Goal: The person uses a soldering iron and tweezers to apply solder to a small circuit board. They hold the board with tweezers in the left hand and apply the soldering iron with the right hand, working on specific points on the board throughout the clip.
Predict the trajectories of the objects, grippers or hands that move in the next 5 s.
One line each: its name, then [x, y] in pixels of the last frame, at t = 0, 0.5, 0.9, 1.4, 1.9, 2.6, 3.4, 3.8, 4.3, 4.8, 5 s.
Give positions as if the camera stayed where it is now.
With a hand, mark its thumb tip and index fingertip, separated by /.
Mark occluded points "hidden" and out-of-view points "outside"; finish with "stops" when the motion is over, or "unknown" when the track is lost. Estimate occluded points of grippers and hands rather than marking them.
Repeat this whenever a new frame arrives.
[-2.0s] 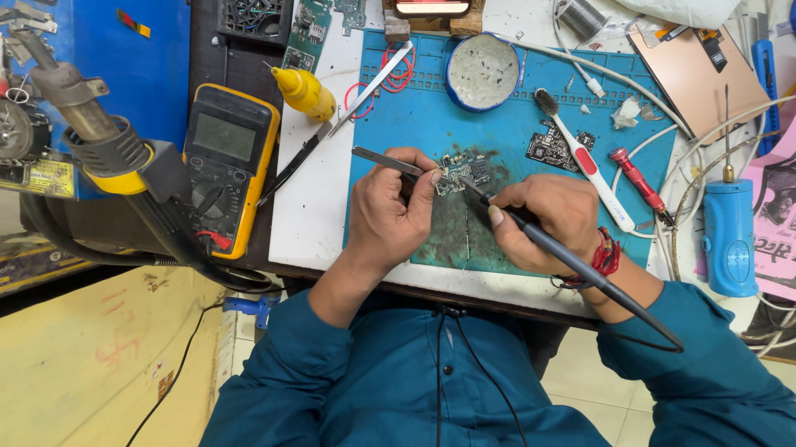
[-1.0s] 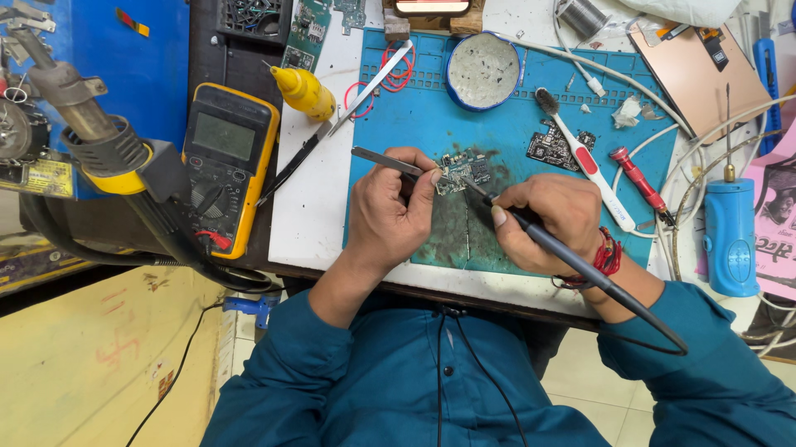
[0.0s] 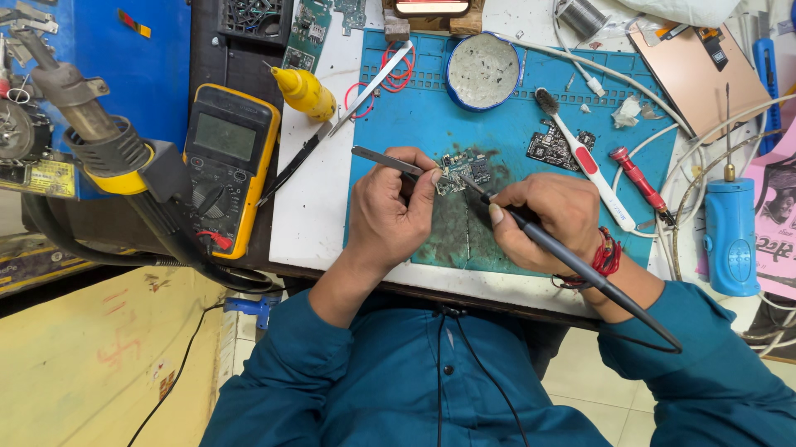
soldering iron with grey handle: [527, 228] [526, 210] [510, 212] [522, 201] [501, 199] [542, 208] [533, 209] [534, 209] [533, 209] [546, 206] [547, 200]
metal tweezers: [397, 164] [390, 165] [391, 159] [396, 165] [395, 110] [414, 112] [418, 114] [419, 114] [417, 115] [414, 111] [432, 84]
left hand: [437, 170]/[428, 166] [427, 164]/[419, 155] [427, 159]/[419, 157] [432, 171]/[424, 169] [430, 128]/[423, 118] [449, 139]/[443, 135] [451, 140]/[445, 136] [452, 140]/[446, 137] [451, 140]/[444, 137] [449, 133]/[442, 128] [457, 119]/[450, 110]
right hand: [497, 209]/[503, 204] [487, 194]/[491, 174] [479, 195]/[480, 172] [484, 183]/[497, 146] [481, 192]/[479, 151] [513, 192]/[516, 188] [503, 193]/[507, 186] [504, 194]/[507, 186] [502, 195]/[506, 188] [510, 179]/[510, 163] [516, 173]/[529, 146]

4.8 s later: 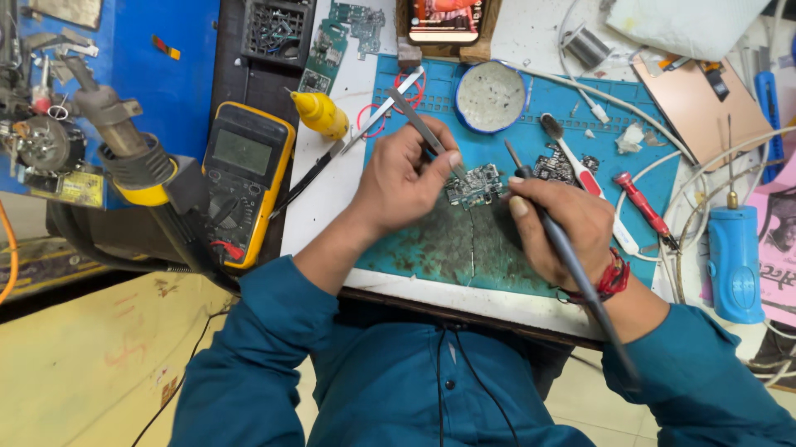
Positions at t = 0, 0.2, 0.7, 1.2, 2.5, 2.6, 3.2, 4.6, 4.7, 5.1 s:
metal tweezers: [424, 130] [443, 106] [452, 114] [453, 115] [453, 115] [451, 115] [456, 117] [459, 127] stops
left hand: [458, 153]/[451, 148] [466, 139]/[460, 130] [472, 153]/[471, 144] [470, 153]/[468, 145] [470, 152]/[469, 141] [471, 151]/[470, 139] [473, 151]/[471, 141] [478, 161]/[478, 155] stops
right hand: [516, 199]/[516, 184] [523, 194]/[536, 167] [532, 212]/[532, 202] [514, 220]/[519, 212] [516, 218]/[523, 217] [520, 218]/[527, 218] [523, 213]/[531, 213] stops

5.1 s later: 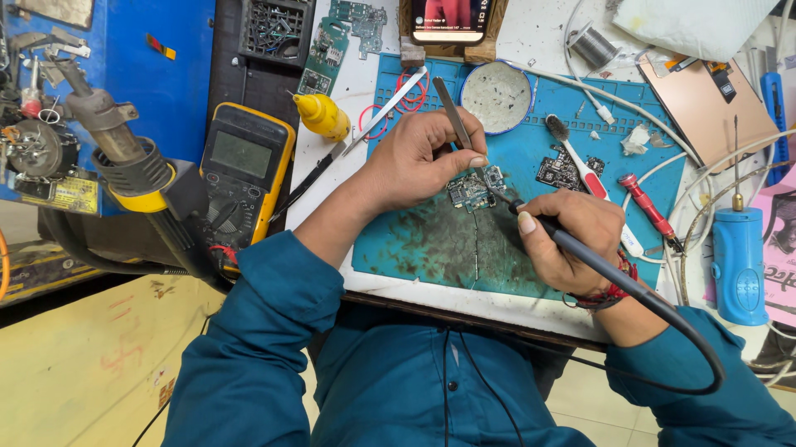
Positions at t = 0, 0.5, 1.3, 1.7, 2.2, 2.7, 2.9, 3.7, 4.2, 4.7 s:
soldering iron with grey handle: [556, 233] [555, 234] [560, 234] [535, 223] [521, 227] [557, 229] [554, 233] stops
metal tweezers: [459, 127] [458, 124] [459, 124] [445, 118] [398, 170] [414, 180] [419, 185] stops
left hand: [478, 161]/[478, 157] [478, 156]/[477, 152] [479, 156]/[477, 150] [470, 153]/[466, 143] [436, 176]/[432, 167] [451, 185]/[445, 181] [453, 189]/[446, 185] stops
right hand: [525, 213]/[531, 211] [524, 214]/[530, 212] [532, 212]/[536, 210] [505, 205]/[507, 169] [483, 218]/[498, 171] [520, 211]/[520, 207] [518, 217]/[519, 214] stops

